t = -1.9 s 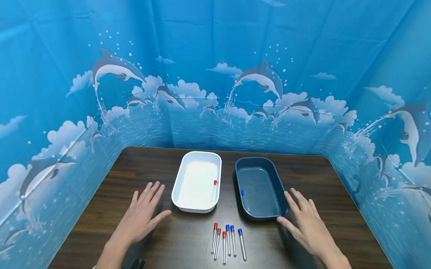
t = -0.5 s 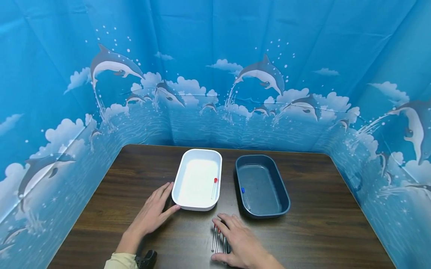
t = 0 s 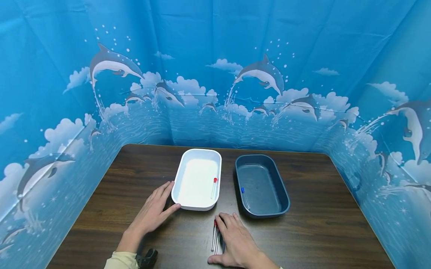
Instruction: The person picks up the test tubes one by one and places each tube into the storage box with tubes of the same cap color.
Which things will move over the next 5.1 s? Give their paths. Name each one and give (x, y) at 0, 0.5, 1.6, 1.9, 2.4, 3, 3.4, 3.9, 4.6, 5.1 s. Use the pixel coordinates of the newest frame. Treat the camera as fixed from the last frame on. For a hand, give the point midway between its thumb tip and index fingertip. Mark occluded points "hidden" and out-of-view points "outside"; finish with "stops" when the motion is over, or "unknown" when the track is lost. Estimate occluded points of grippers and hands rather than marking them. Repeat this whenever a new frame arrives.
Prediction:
red-capped test tube: (214, 235) (213, 238) (213, 239) (213, 239) (212, 235) (212, 208) (208, 191) (202, 189) hidden hidden
right hand: (206, 238) (205, 238) (205, 241) (206, 243) (205, 236) (205, 206) (202, 193) (196, 188) (197, 191) (196, 191)

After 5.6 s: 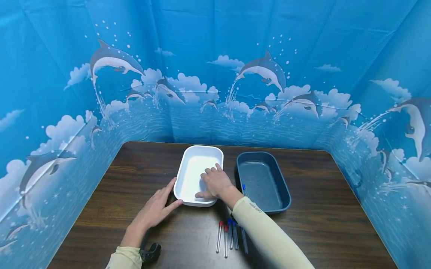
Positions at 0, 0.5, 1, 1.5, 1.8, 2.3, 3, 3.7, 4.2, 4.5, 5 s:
red-capped test tube: (220, 237) (220, 237) (220, 237) (220, 237) (219, 238) (219, 237) (218, 232) (207, 190) (199, 186) stops
right hand: (193, 186) (199, 182) (204, 226) (213, 240) (212, 239) (212, 238) (212, 232) (200, 190) (193, 186) (194, 187) (197, 188)

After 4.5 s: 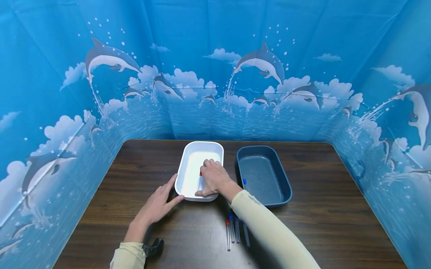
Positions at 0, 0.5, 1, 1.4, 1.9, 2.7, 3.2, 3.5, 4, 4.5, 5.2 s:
right hand: (194, 183) (197, 185) (198, 184) (198, 185) (197, 184) (197, 177) (211, 206) (213, 226) (220, 236) stops

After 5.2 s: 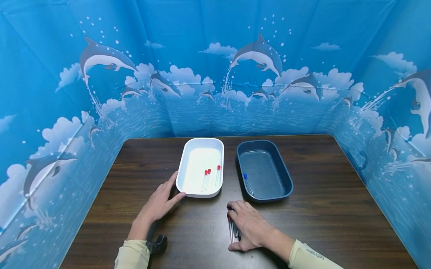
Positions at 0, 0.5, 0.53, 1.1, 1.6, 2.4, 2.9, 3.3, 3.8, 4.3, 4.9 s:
red-capped test tube: (230, 229) (228, 229) (228, 229) (223, 217) (215, 187) (211, 175) (209, 177) hidden hidden hidden hidden
right hand: (222, 231) (220, 230) (220, 229) (216, 217) (208, 187) (204, 175) (202, 178) stops

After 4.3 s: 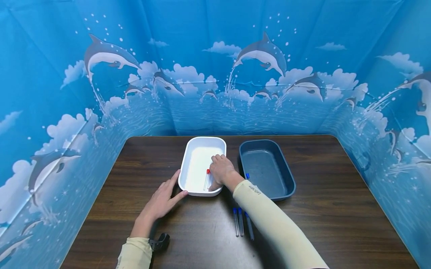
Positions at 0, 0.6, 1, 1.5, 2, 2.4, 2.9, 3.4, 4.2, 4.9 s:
right hand: (206, 179) (205, 179) (205, 180) (199, 177) (206, 173) (246, 171) (282, 182) (284, 186) stops

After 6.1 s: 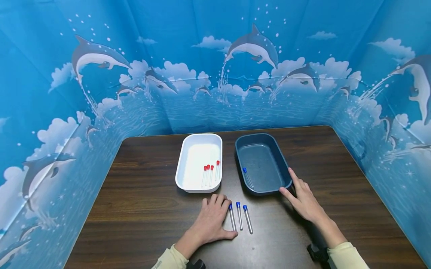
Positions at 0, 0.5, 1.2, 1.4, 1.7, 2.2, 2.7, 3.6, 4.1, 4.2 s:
blue-capped test tube: (232, 217) (232, 217) (241, 213) (243, 206) (247, 194) (251, 181) (253, 177) stops
left hand: (231, 218) (229, 218) (238, 214) (240, 206) (243, 194) (247, 182) (250, 177) (252, 176) stops

